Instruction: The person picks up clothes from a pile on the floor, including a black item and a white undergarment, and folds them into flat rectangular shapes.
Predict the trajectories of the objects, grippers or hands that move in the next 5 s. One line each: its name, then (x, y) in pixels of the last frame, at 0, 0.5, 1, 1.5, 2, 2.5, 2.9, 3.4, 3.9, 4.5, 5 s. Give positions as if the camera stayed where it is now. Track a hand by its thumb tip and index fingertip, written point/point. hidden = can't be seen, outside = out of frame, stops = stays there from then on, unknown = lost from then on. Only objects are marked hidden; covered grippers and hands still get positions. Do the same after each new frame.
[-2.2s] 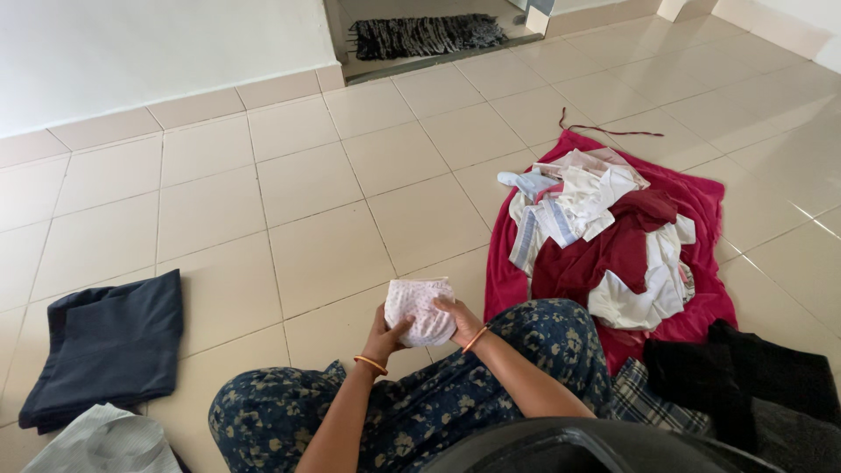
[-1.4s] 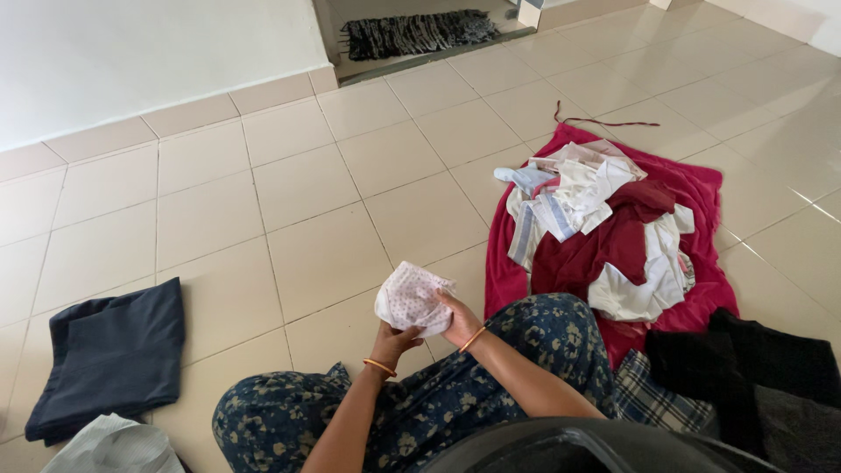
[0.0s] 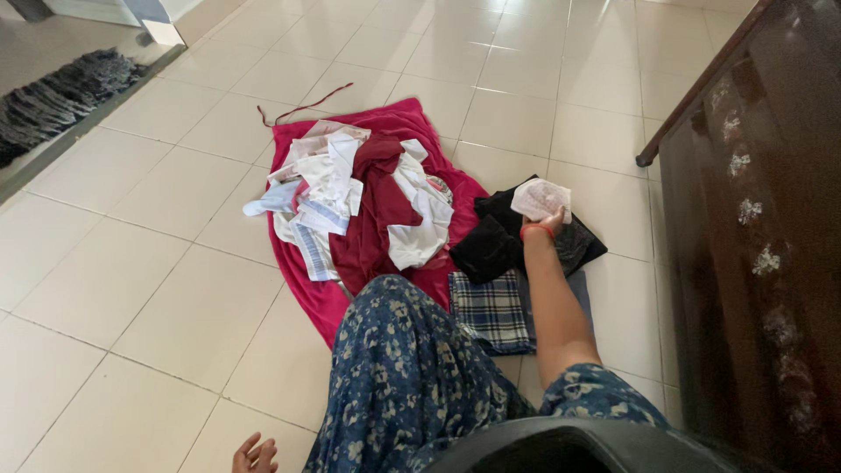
maroon collared shirt: (373, 210) (373, 210) (373, 210) (373, 210) (373, 210) (373, 210) (373, 210) (373, 210) (368, 212) (356, 218) (248, 432)
right hand: (571, 199)/(556, 187) (552, 203)/(539, 192) (509, 195)/(499, 196) (496, 199)/(511, 179) (450, 194)/(466, 173) (336, 214)/(349, 203) (353, 229)/(361, 214) (326, 239)/(339, 221) (337, 251)/(342, 241) (353, 213)/(351, 215) (207, 452)/(198, 458)

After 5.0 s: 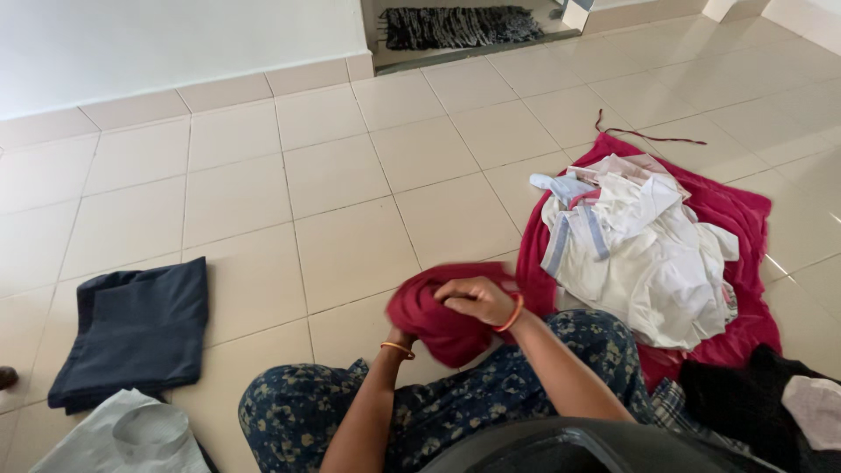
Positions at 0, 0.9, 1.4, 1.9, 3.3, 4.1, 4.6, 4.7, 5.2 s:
maroon collared shirt: (447, 315) (494, 342) (463, 341) (391, 384) (526, 165) (455, 231) (443, 246) (441, 244) (431, 244)
left hand: (421, 300)/(421, 292) (468, 364)/(467, 360) (471, 344)/(482, 313) (313, 313)/(307, 290) (313, 271)/(309, 265) (332, 262)/(332, 258) (408, 296)/(410, 292) (420, 301)/(424, 296) (424, 286)/(418, 278)
right hand: (451, 304)/(441, 302) (491, 282)/(485, 269) (473, 354)/(459, 301) (405, 371)/(383, 354) (496, 195)/(479, 150) (501, 270)/(493, 258) (523, 268)/(539, 254) (521, 274)/(541, 259) (472, 328)/(459, 330)

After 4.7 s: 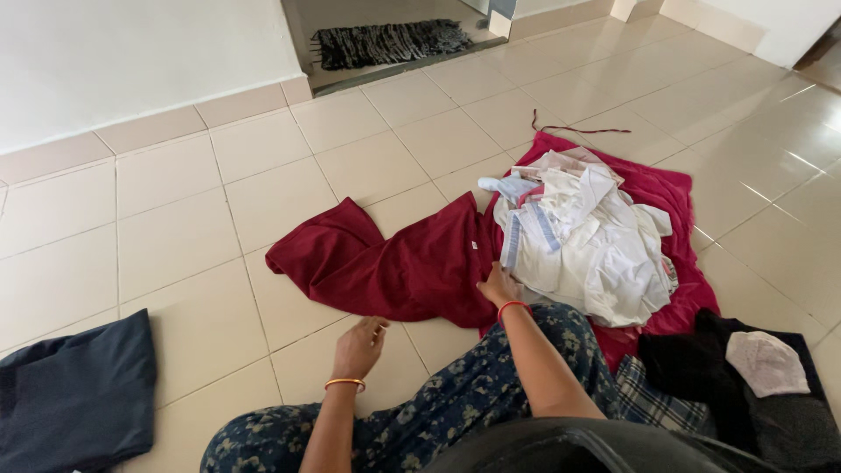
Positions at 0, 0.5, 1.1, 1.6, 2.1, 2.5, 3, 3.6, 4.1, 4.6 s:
maroon collared shirt: (398, 265) (385, 268) (379, 293) (378, 318) (406, 362) (406, 302) (362, 287) stops
left hand: (381, 330)/(384, 324) (383, 313)/(376, 306) (393, 328)/(382, 309) (392, 336)/(392, 327) (416, 400)/(414, 346) (328, 305)/(322, 295) (357, 322)/(357, 308) (418, 363)/(413, 355) (416, 354)/(412, 352) (356, 304)/(366, 304)
right hand: (479, 282)/(496, 265) (438, 348)/(425, 352) (445, 311)/(450, 278) (404, 357)/(394, 358) (433, 331)/(439, 323) (523, 238)/(533, 228) (398, 392)/(389, 380) (426, 407)/(413, 397) (443, 361)/(435, 342) (440, 364)/(439, 350)

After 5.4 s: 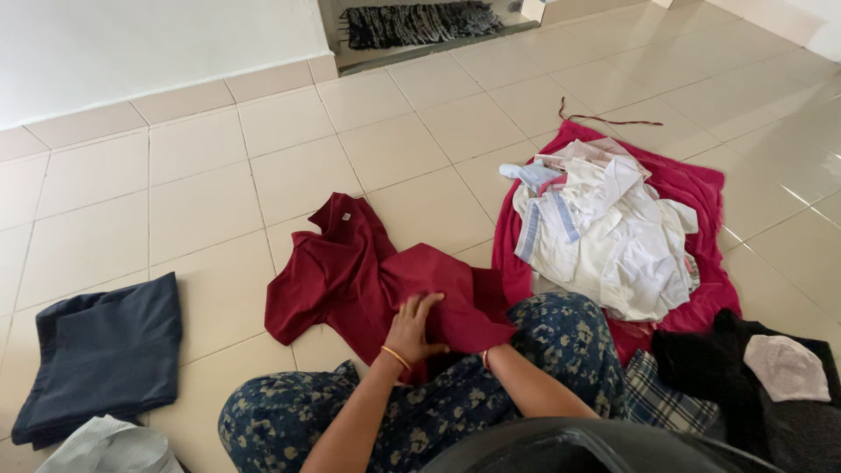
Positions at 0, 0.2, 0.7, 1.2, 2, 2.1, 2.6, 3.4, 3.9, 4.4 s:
maroon collared shirt: (384, 284) (387, 286) (407, 317) (403, 318) (427, 328) (400, 302) (428, 297) (399, 306) stops
left hand: (448, 346)/(444, 303) (434, 323)/(434, 302) (477, 376)/(488, 337) (454, 338)/(467, 319) (373, 295)/(387, 284) (307, 283)/(292, 276) (403, 320)/(395, 294) (324, 285)/(303, 274) (402, 310)/(392, 294) (319, 279)/(328, 273)
right hand: (437, 334)/(425, 315) (432, 332)/(419, 316) (441, 337)/(431, 323) (437, 348)/(431, 336) (434, 346)/(432, 338) (432, 340)/(431, 334) (496, 252)/(483, 241) (488, 272)/(489, 264) (427, 326)/(423, 299) (483, 269)/(484, 260)

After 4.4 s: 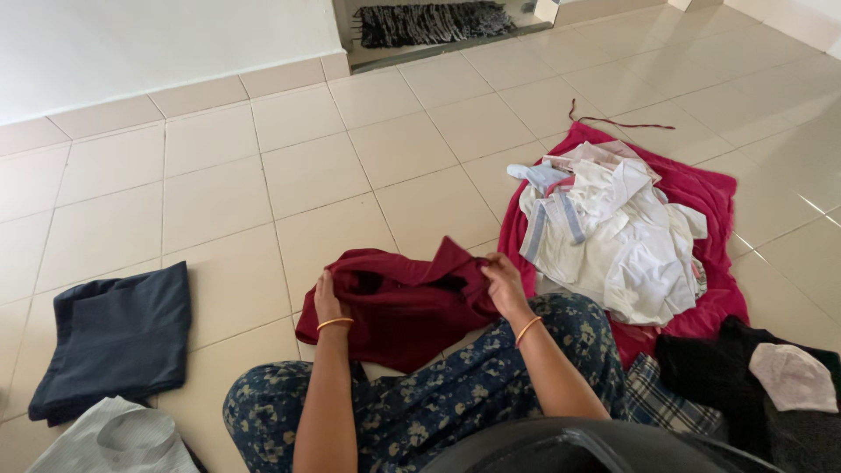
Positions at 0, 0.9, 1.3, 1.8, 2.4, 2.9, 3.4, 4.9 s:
maroon collared shirt: (403, 302) (399, 305) (403, 305) (403, 303) (395, 306) (387, 306) (386, 307) (402, 311)
left hand: (326, 271)/(335, 265) (403, 291)/(398, 288) (404, 290)/(398, 282) (382, 288)/(393, 292) (351, 278)/(350, 272) (344, 281)/(311, 273) (409, 299)/(401, 297) (364, 280)/(364, 274)
right hand: (487, 266)/(488, 257) (451, 288)/(447, 276) (457, 276)/(458, 263) (480, 260)/(478, 255) (408, 325)/(407, 300) (450, 287)/(442, 287) (440, 288)/(439, 291) (445, 284)/(439, 278)

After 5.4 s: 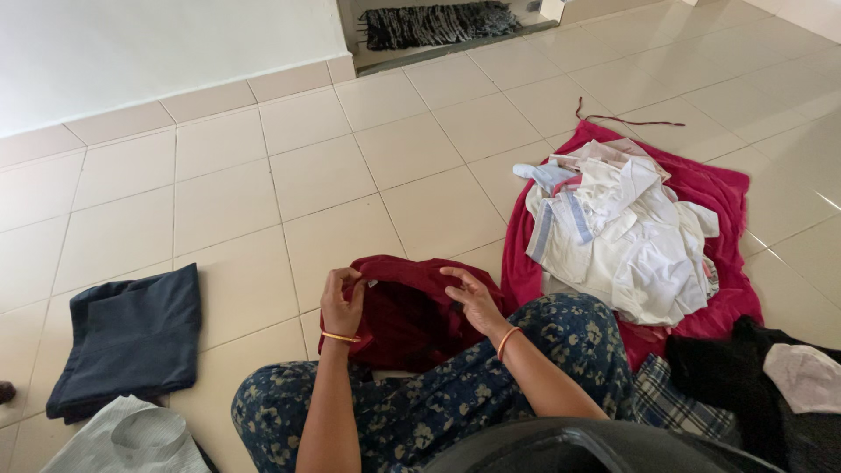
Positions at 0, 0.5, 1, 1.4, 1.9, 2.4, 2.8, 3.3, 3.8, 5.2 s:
left hand: (361, 281)/(356, 274) (350, 280)/(345, 272) (366, 293)/(364, 268) (389, 318)/(393, 308) (399, 300)/(399, 287) (423, 335)/(414, 323) (439, 316)/(429, 320) (443, 330)/(435, 333) (449, 365)/(439, 357) (375, 285)/(373, 273)
right hand: (446, 292)/(443, 272) (453, 282)/(457, 277) (465, 268)/(460, 252) (470, 305)/(471, 300) (450, 317)/(451, 311) (440, 324)/(441, 310) (435, 311)/(437, 310) (437, 304)/(438, 302) (437, 299)/(439, 297) (474, 273)/(476, 264)

